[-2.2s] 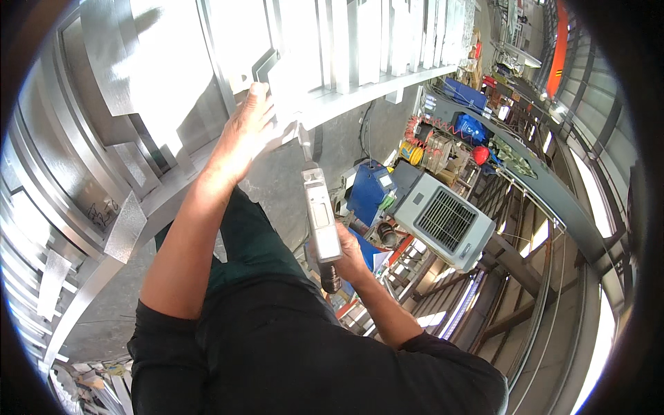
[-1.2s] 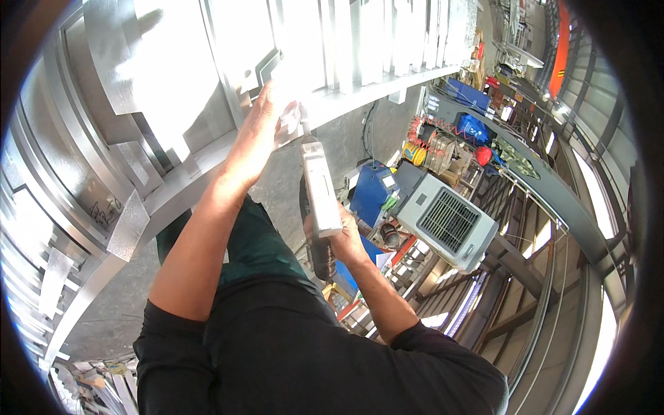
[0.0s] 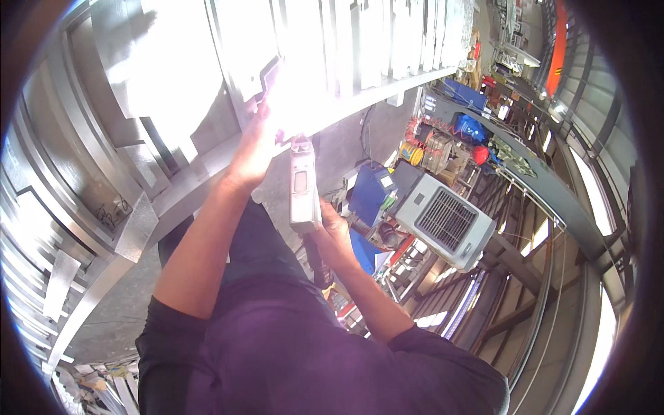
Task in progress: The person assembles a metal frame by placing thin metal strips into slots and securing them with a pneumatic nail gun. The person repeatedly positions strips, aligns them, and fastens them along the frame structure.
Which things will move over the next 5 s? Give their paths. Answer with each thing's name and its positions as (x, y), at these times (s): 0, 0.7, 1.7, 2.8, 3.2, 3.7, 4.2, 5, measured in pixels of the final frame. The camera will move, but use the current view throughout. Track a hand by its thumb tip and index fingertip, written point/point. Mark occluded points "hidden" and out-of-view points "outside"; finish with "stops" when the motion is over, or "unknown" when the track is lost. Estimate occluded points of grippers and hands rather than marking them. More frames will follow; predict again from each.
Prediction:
silver handheld laser welding gun: (303, 183) (358, 200) (322, 190) (316, 183) (314, 188) (346, 200) (401, 150) (444, 69)
left hand: (272, 96)/(279, 90) (209, 126)/(235, 109) (103, 234)/(103, 218) (119, 228)/(115, 215) (124, 229)/(118, 217) (129, 228)/(124, 219) (139, 222)/(131, 217) (100, 257)/(91, 263)
right hand: (303, 218)/(304, 197) (358, 243)/(343, 208) (319, 212)/(310, 214) (310, 214)/(304, 202) (308, 218)/(303, 205) (342, 239)/(328, 221) (391, 174)/(380, 156) (452, 87)/(419, 86)

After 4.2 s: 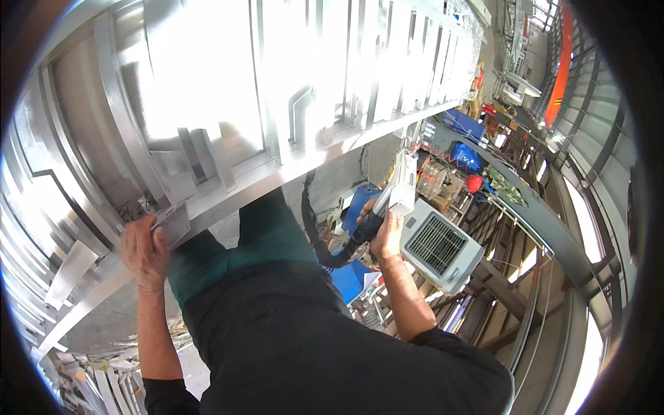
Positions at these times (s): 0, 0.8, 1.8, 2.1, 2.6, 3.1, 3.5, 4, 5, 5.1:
silver handheld laser welding gun: (403, 182) (448, 111) (436, 131) (428, 123) (377, 122) (368, 121) (368, 125) (369, 133) (371, 126) (370, 127)
short angled metal strip: (172, 224) (168, 229) (168, 229) (168, 229) (168, 229) (148, 257) stops
left hand: (161, 224)/(152, 217) (120, 253)/(108, 257) (280, 152)/(226, 137) (283, 150)/(226, 138) (214, 167)/(193, 157) (125, 257)/(106, 272) (125, 257)/(106, 270) stops
right hand: (393, 203)/(383, 184) (453, 128)/(424, 124) (456, 121)/(427, 129) (445, 112)/(420, 125) (409, 118)/(405, 126) (398, 108)/(405, 128) (393, 119)/(400, 129) (398, 126)/(387, 133) (396, 120)/(393, 130) (395, 123)/(393, 131)

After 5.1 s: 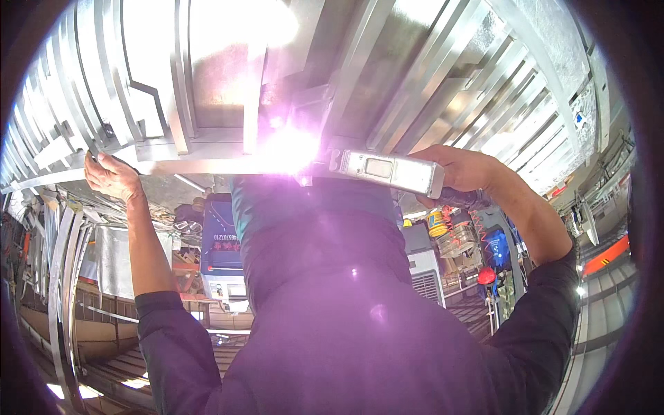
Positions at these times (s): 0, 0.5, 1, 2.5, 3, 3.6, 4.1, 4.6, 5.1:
silver handheld laser welding gun: (384, 169) (384, 175) (412, 173) (377, 196) (384, 201) (370, 238) (307, 240) (283, 225) (278, 231)
short angled metal strip: (124, 158) (125, 156) (125, 158) (126, 157) (127, 157) (127, 142) (143, 100) (134, 93) (129, 96)
left hand: (100, 152)/(87, 150) (100, 152)/(87, 151) (101, 153)/(88, 152) (101, 153)/(88, 151) (101, 153)/(89, 151) (102, 140)/(89, 142) (121, 99)/(100, 104) (110, 98)/(92, 101) (106, 101)/(90, 104)
right hand: (414, 186)/(411, 191) (416, 192)/(398, 185) (442, 193)/(410, 182) (412, 205)/(392, 188) (423, 209)/(402, 193) (379, 245)/(373, 216) (309, 241)/(301, 220) (282, 227)/(278, 205) (279, 232)/(273, 213)

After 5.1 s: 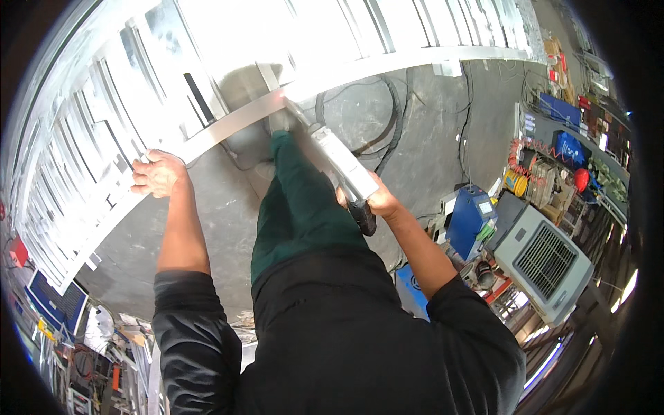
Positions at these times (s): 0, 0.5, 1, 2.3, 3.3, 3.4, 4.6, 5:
silver handheld laser welding gun: (342, 163) (337, 168) (297, 77) (219, 28) stops
short angled metal strip: (168, 142) (163, 147) (184, 153) (191, 148) (170, 123) (170, 123) (162, 124) (162, 123)
left hand: (149, 150)/(136, 162) (144, 155)/(131, 167) (161, 155)/(145, 168) (173, 158)/(170, 160) (174, 138)/(173, 131) (174, 137)/(174, 130) (174, 135)/(170, 122) (175, 132)/(170, 125)
right hand: (352, 185)/(336, 172) (345, 187)/(330, 171) (313, 116)/(315, 89) (194, 134)/(198, 130) (184, 118)/(178, 103) (183, 120)/(177, 105) (171, 128)/(176, 112) (171, 129)/(175, 111)

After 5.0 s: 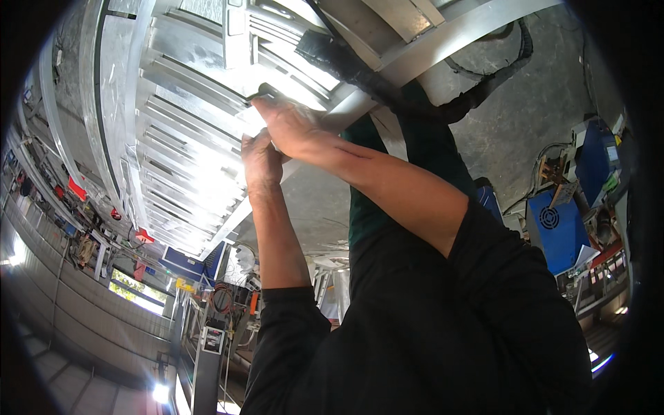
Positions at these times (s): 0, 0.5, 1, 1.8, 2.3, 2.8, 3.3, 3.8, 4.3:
silver handheld laser welding gun: (241, 26) (241, 26) (241, 26) (241, 24) (252, 29) (328, 120) (313, 115) (310, 111) (309, 111)
right hand: (265, 123)/(261, 103) (267, 124)/(264, 107) (267, 142)/(257, 121) (302, 51)/(295, 13) (309, 48)/(302, 5) (365, 154)/(354, 169) (348, 136)/(322, 152) (344, 132)/(320, 152) (340, 130)/(322, 152)

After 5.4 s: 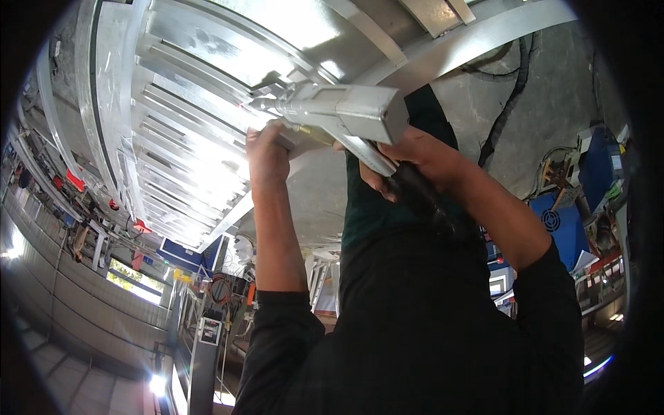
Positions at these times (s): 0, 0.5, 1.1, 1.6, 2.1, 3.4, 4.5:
silver handheld laser welding gun: (338, 109) (321, 109) (310, 129) (309, 141) (373, 126) (463, 84) (506, 87)
short angled metal strip: (257, 118) (258, 119) (255, 120) (257, 117) (269, 108) hidden (285, 105)
left hand: (279, 121)/(275, 104) (284, 118)/(274, 101) (283, 112)/(276, 104) (284, 112)/(279, 107) (287, 117)/(276, 106) (281, 104)/(294, 94) (297, 130)/(294, 133)
right hand: (373, 136)/(352, 157) (362, 129)/(331, 149) (346, 155)/(340, 170) (347, 171)/(331, 169) (413, 172)/(386, 168) (506, 140)/(442, 120) (548, 105)/(494, 122)

